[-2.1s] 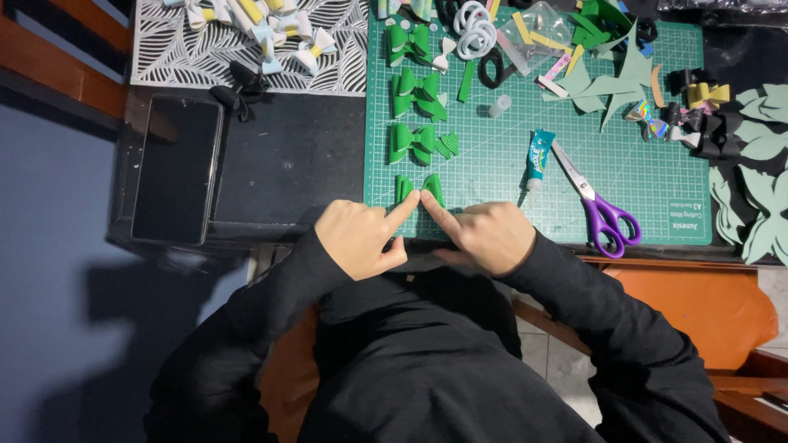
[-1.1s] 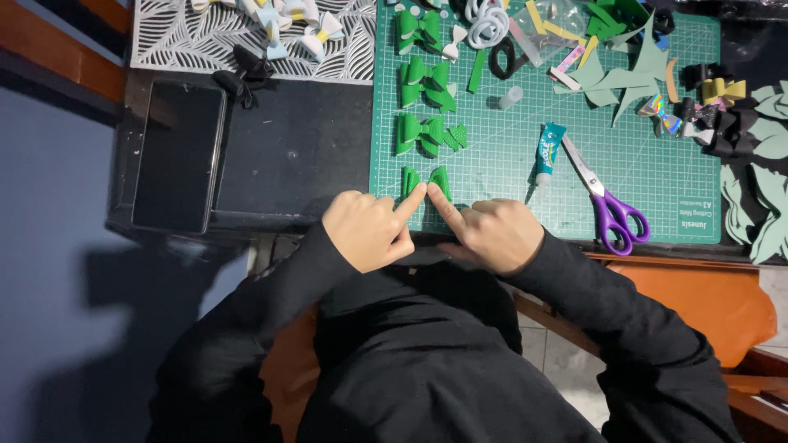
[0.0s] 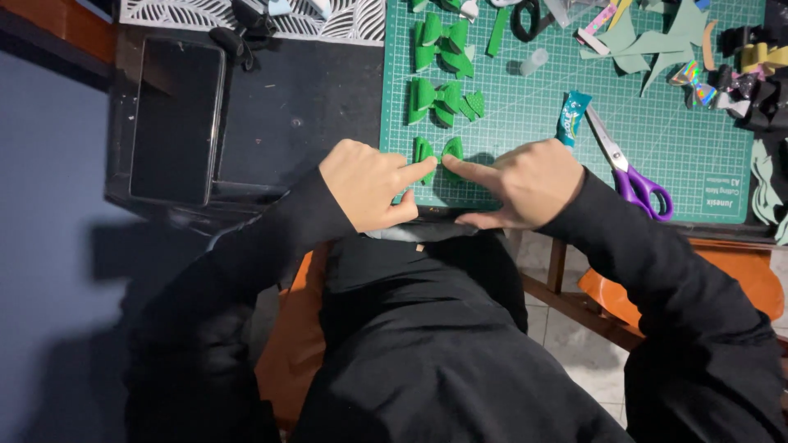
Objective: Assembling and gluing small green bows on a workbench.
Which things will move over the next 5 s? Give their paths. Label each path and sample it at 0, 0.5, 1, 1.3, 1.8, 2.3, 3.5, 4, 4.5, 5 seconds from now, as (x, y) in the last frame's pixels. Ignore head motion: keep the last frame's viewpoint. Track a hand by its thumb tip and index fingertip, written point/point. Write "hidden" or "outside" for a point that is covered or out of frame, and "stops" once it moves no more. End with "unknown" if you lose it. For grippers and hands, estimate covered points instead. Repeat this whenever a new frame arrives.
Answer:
layered green bow: (438, 159) (438, 161) (449, 157) (446, 162) (357, 132) hidden (315, 104) stops
green looped bow: (432, 98) (432, 98) (432, 98) (432, 98) (432, 98) (432, 98) (439, 146) stops
small green bow: (445, 111) (445, 111) (445, 111) (445, 111) (445, 111) (445, 111) (529, 103) (523, 102) (516, 101) (516, 101)
green bow tail piece: (477, 103) (477, 103) (477, 103) (477, 103) (477, 103) (477, 103) (477, 103) (477, 102) (465, 197) (454, 186)
left hand: (409, 193)/(431, 160) (411, 185)/(433, 156) (440, 186)/(439, 143) (431, 180)/(430, 139) (345, 152)/(340, 122) (388, 123)/(385, 67) (428, 172)/(430, 117) (426, 162)/(419, 141) (458, 209)/(468, 194) (452, 195)/(459, 181)
right hand: (463, 228)/(449, 153) (470, 217)/(452, 156) (482, 200)/(470, 153) (516, 216)/(515, 190) (511, 213)/(512, 187) (464, 119)/(469, 73) (501, 106)/(503, 90) (484, 109)/(497, 90) (479, 211)/(479, 196) (550, 120)/(589, 122)

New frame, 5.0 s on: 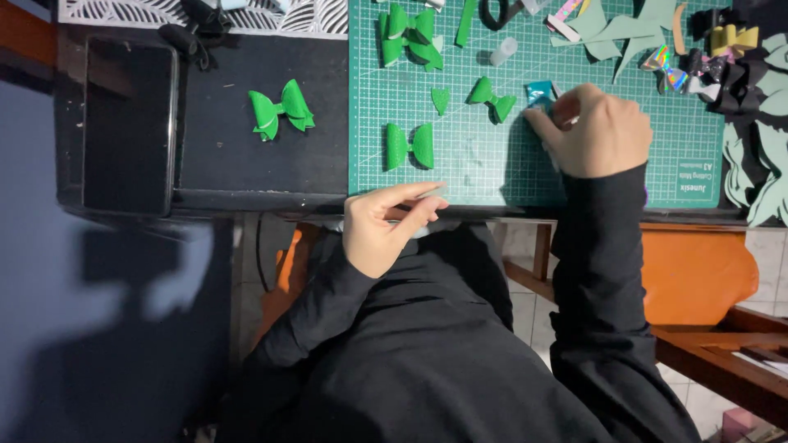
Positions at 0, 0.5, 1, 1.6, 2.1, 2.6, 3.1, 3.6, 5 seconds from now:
green bow tail piece: (431, 193) (429, 187) (435, 190) (435, 190) (439, 190) (440, 193) (441, 193) (441, 193) (453, 206)
teal glue tube: (542, 108) (577, 97) (535, 147) (529, 144) (530, 168) (533, 174) (535, 176) (536, 174) (554, 145)
left hand: (430, 201)/(437, 185) (430, 188)/(438, 180) (430, 191)/(441, 186) (432, 193)/(440, 185) (436, 196)/(444, 189) (439, 199)/(447, 191) (440, 198)/(447, 190) (440, 199)/(446, 190) (438, 201)/(457, 217)
right hand: (527, 116)/(565, 117) (574, 106)/(585, 116) (566, 139)/(557, 131) (558, 136)/(548, 125) (552, 162)/(540, 163) (549, 170)/(541, 169) (550, 172)/(543, 173) (551, 171)/(542, 171) (461, 200)/(456, 191)

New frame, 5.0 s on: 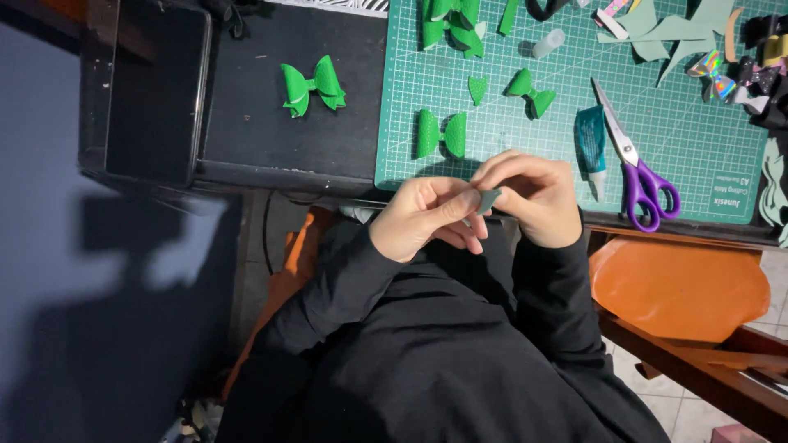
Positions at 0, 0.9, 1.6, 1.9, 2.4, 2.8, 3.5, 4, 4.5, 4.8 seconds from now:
green bow tail piece: (488, 199) (458, 138) (461, 150) stops
green bow tail piece: (478, 89) (478, 89) (478, 89) (478, 89) (478, 89) (478, 89) (478, 89) (478, 89) (485, 85) (488, 123)
left hand: (469, 194)/(485, 211) (415, 152)/(428, 133) (416, 150)/(426, 136) (417, 152)/(427, 138) (426, 154)/(446, 134) (425, 166)/(445, 132) (420, 179)/(446, 134) (421, 190)/(446, 137) stops
right hand: (492, 195)/(486, 184) (463, 144)/(470, 134) (469, 149)/(474, 139) (467, 150)/(475, 140) (465, 151)/(474, 140) (464, 148)/(479, 140) (498, 180)/(509, 176) (477, 95)/(489, 67) (475, 99)/(496, 75) (488, 125)/(504, 118)

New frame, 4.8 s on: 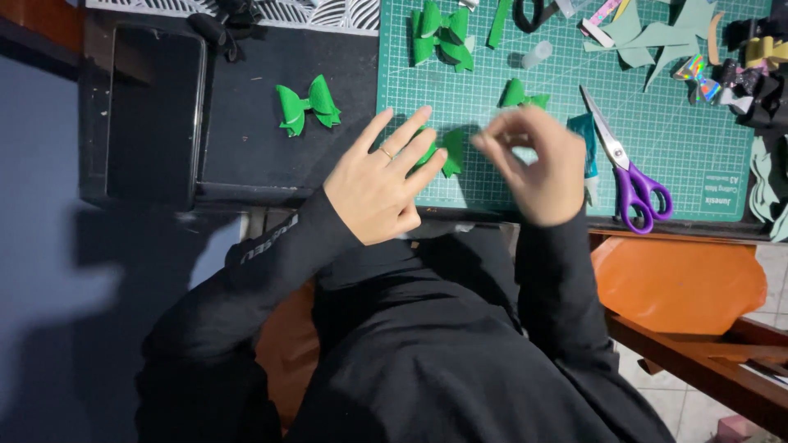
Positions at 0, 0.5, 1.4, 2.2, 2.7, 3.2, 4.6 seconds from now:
green bow tail piece: (479, 138) (484, 189) (485, 189) (483, 189) (481, 190) (481, 190) (458, 190)
right hand: (480, 139)/(494, 132) (491, 188)/(499, 181) (490, 190)/(498, 183) (490, 190)/(497, 184) (487, 191)/(496, 185) (486, 191)/(494, 185) (462, 189)/(468, 185)

